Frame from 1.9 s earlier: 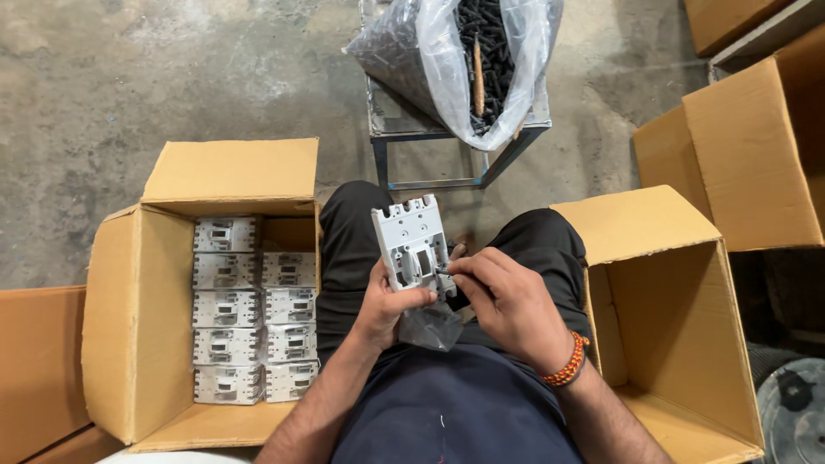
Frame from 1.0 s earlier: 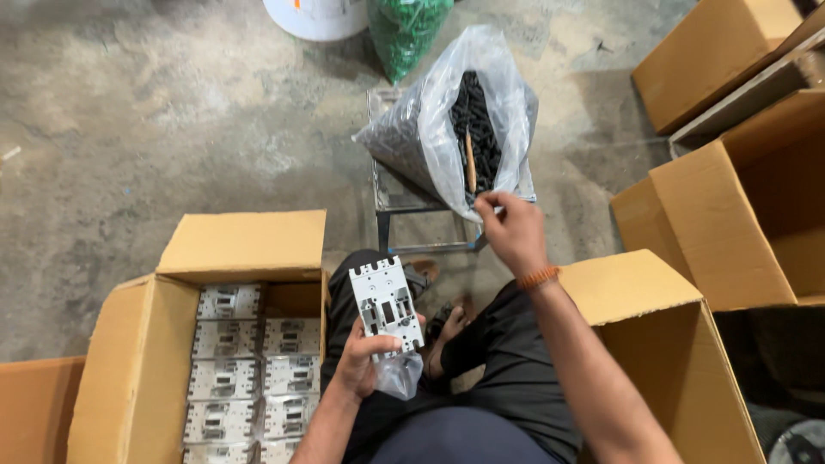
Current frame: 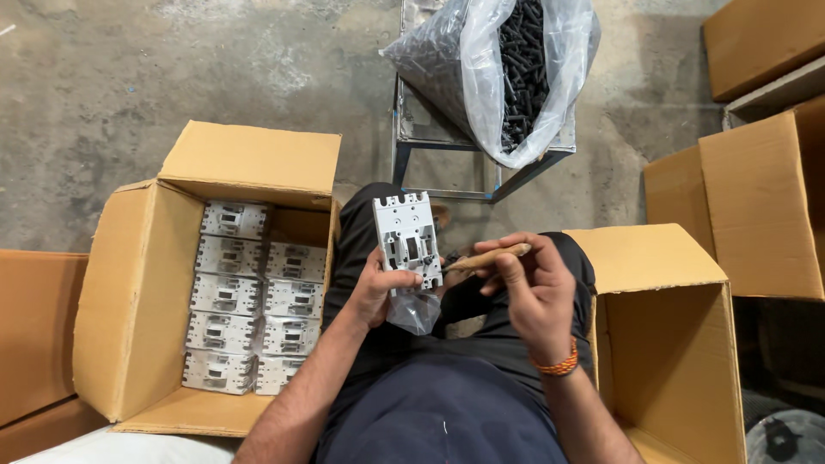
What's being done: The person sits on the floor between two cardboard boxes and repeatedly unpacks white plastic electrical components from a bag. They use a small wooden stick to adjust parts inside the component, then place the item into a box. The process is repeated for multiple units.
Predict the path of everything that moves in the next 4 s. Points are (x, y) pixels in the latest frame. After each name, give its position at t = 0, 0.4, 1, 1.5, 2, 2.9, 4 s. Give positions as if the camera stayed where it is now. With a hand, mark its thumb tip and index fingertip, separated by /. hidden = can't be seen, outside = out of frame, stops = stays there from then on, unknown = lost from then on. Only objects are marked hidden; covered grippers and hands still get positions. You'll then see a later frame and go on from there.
white plastic breaker cover: (407, 241) (407, 240) (409, 241) (411, 244) (414, 245) (529, 284) (501, 297)
small clear plastic bag: (414, 311) (413, 311) (416, 310) (418, 313) (417, 313) (436, 290) (488, 265)
pointed wooden stick: (487, 258) (466, 258) (445, 263) (467, 263) (545, 128) (527, 101) (527, 101)
left hand: (414, 282)/(427, 247) (414, 279)/(419, 248) (417, 281)/(422, 247) (419, 283)/(419, 249) (421, 284)/(432, 246) (416, 254)/(415, 204) (481, 262)/(467, 245)
right hand: (505, 257)/(502, 244) (481, 261)/(486, 245) (458, 278)/(449, 254) (466, 260)/(476, 251) (546, 151)/(556, 151) (549, 302)/(553, 258) (508, 313)/(501, 295)

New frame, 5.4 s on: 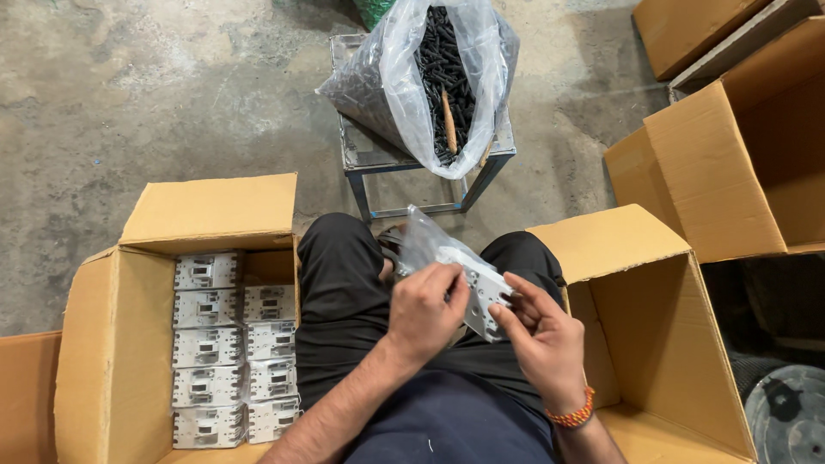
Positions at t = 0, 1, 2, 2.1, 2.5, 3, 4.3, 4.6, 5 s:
white plastic breaker cover: (480, 294) (478, 310) (643, 342) (625, 354) (577, 299) (603, 280) hidden hidden hidden
small clear plastic bag: (441, 255) (474, 308) (637, 338) (619, 351) (572, 299) (599, 282) hidden hidden hidden
white plastic breaker cover: (269, 303) (269, 303) (269, 303) (269, 303) (269, 303) (269, 303) (269, 303) (269, 303) (256, 320)
small clear plastic bag: (269, 303) (269, 303) (269, 303) (269, 303) (269, 303) (269, 303) (269, 303) (269, 303) (256, 320)
left hand: (466, 280)/(463, 274) (474, 336)/(465, 298) (315, 276)/(303, 269) (321, 276)/(308, 272) (339, 281)/(327, 277) (401, 289)/(393, 287) (372, 280)/(368, 282) (282, 304)/(271, 297) (287, 324)/(282, 310)
right hand: (497, 310)/(509, 273) (479, 285)/(477, 269) (657, 351)/(676, 342) (633, 354)/(649, 348) (590, 296)/(599, 294) (559, 282)/(575, 280) (555, 257)/(559, 261) (590, 253)/(593, 255) (569, 272)/(572, 271)

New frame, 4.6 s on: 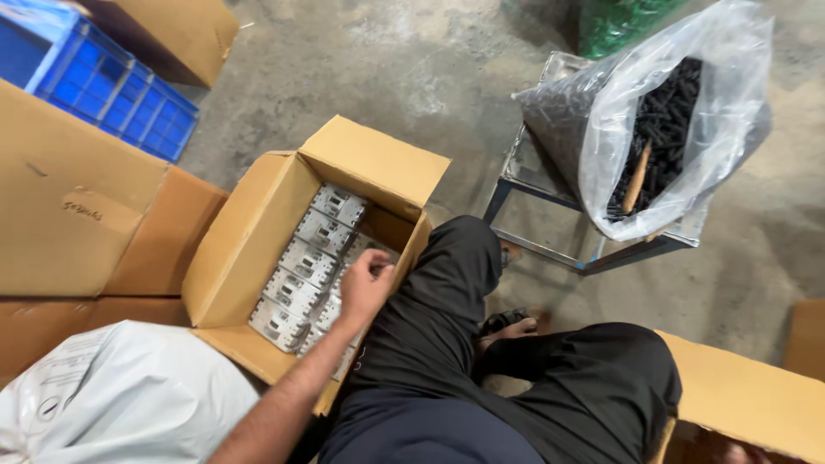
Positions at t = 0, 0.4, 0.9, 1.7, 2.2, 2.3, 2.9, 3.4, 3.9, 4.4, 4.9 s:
white plastic breaker cover: (365, 247) (363, 263) (386, 248) (527, 337) (521, 298) (502, 296) (487, 318) (490, 317) (496, 322) (517, 347) (530, 348)
small clear plastic bag: (365, 247) (363, 263) (382, 238) (510, 313) (545, 279) (530, 285) (506, 321) (506, 321) (514, 329) (533, 353) (532, 342)
left hand: (395, 265)/(388, 255) (383, 281)/(384, 267) (385, 244)/(383, 229) (440, 249)/(433, 225) (487, 325)/(495, 285) (472, 313)/(484, 279) (469, 302)/(480, 284) (475, 292)/(481, 286) (474, 281)/(487, 289) (476, 286)/(503, 306) (474, 281)/(478, 287)
right hand: (739, 400)/(741, 404) (707, 409)/(710, 410) (571, 370)/(569, 352) (570, 381)/(574, 362) (535, 374)/(549, 336) (585, 384)/(605, 349) (578, 373)/(587, 360) (577, 385)/(582, 375) (561, 407)/(559, 403) (555, 381)/(552, 359) (576, 386)/(575, 361)

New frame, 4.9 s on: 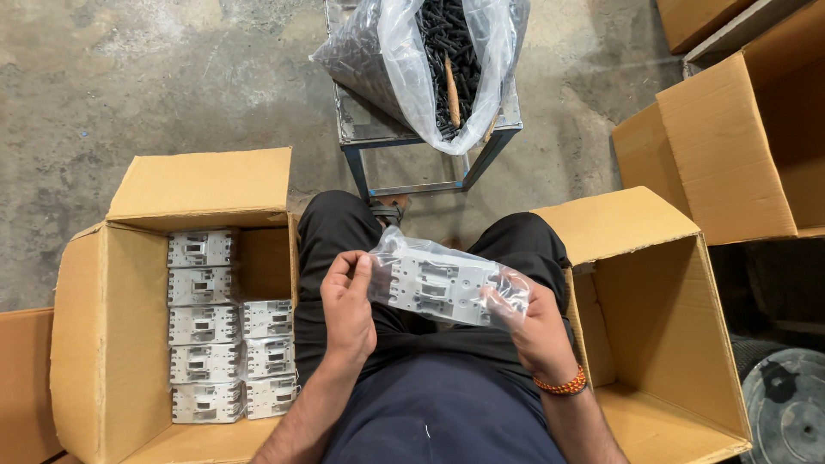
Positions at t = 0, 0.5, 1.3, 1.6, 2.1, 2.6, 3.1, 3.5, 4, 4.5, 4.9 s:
white plastic breaker cover: (441, 286) (445, 288) (448, 308) (433, 306) (379, 280) (378, 277) (370, 269) (372, 267) (381, 268) (373, 274) (373, 272)
small clear plastic bag: (441, 280) (407, 276) (388, 332) (395, 368) (376, 348) (375, 342) stops
small black plastic pin: hidden hidden hidden hidden hidden hidden (434, 180) (389, 282) (390, 289) hidden hidden
left hand: (366, 256)/(373, 259) (353, 246)/(359, 247) (404, 310)/(417, 275) (411, 348)/(436, 288) (370, 324)/(396, 275) (368, 314)/(394, 273) (372, 307)/(388, 264) (371, 304)/(382, 261) (382, 308)/(388, 268) (374, 310)/(388, 268) (372, 308)/(388, 264)
right hand: (487, 295)/(478, 275) (489, 297)/(481, 277) (476, 284)/(462, 278) (413, 248)/(410, 255) (442, 124)/(439, 118) (432, 116)/(435, 105) (433, 192)/(441, 186) (406, 285)/(402, 274) (399, 297)/(398, 286) (444, 133)/(452, 133) (448, 114)/(458, 112)

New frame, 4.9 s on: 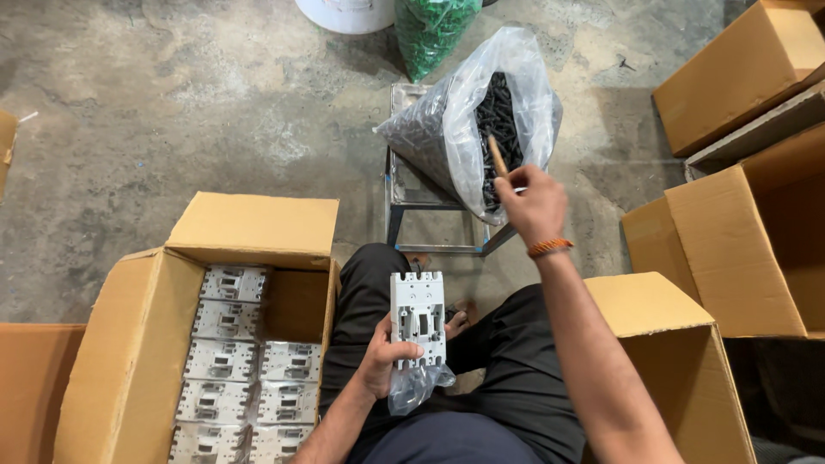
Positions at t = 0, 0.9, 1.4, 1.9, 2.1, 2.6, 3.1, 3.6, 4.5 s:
pointed wooden stick: (498, 159) (476, 324) (465, 337) (466, 338) (471, 336) (500, 301) (502, 185) stops
white plastic breaker cover: (418, 318) (415, 311) (417, 311) (417, 311) (416, 311) (417, 314) (422, 318) (465, 376) (467, 371)
small clear plastic bag: (416, 387) (416, 379) (417, 379) (416, 379) (417, 380) (418, 383) (417, 387) (413, 420) (440, 317)
left hand: (415, 354)/(431, 312) (415, 346)/(429, 308) (416, 348)/(429, 308) (414, 348)/(428, 307) (415, 348)/(429, 309) (414, 351)/(431, 308) (416, 351)/(435, 316) (452, 405)/(462, 323) (388, 300)/(395, 283)
right hand: (499, 182)/(508, 181) (480, 323)/(481, 310) (460, 342)/(468, 324) (465, 341)/(463, 323) (464, 335)/(473, 323) (511, 296)/(517, 295) (504, 216)/(515, 203) (481, 373)/(471, 336) (480, 379)/(469, 318)

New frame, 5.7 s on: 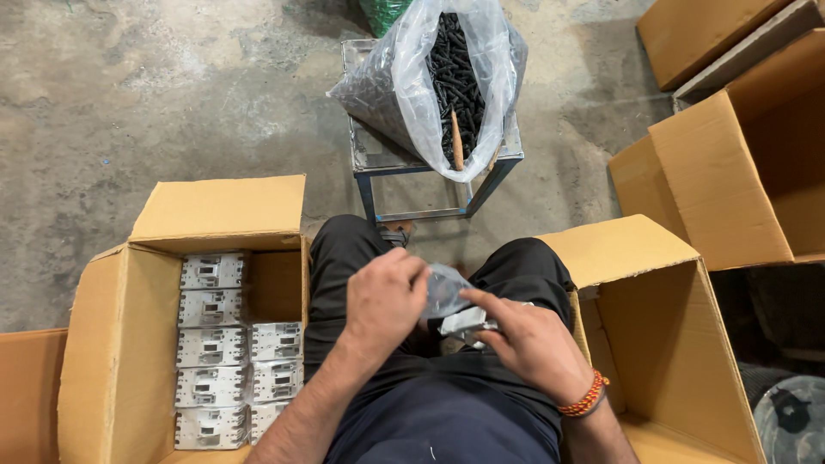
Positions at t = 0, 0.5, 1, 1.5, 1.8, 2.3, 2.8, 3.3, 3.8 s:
white plastic breaker cover: (469, 324) (533, 299) (467, 301) (481, 300) (485, 297) (471, 281) (462, 291) (429, 313) (421, 345)
small clear plastic bag: (442, 290) (437, 265) (424, 244) (427, 241) (424, 253) (462, 268) (467, 283) (428, 309) (416, 348)
left hand: (429, 271)/(425, 270) (423, 266)/(420, 259) (424, 267)/(421, 265) (435, 266)/(430, 269) (452, 281)/(445, 284) (469, 293)/(467, 288) (461, 291)/(459, 291) (445, 332)/(442, 298) (417, 330)/(414, 306)
right hand: (480, 336)/(471, 293) (556, 304)/(575, 275) (491, 343)/(488, 323) (506, 340)/(494, 322) (512, 311)/(520, 287) (487, 309)/(497, 261) (493, 329)/(501, 278) (446, 288)/(438, 286) (439, 332)/(436, 311)

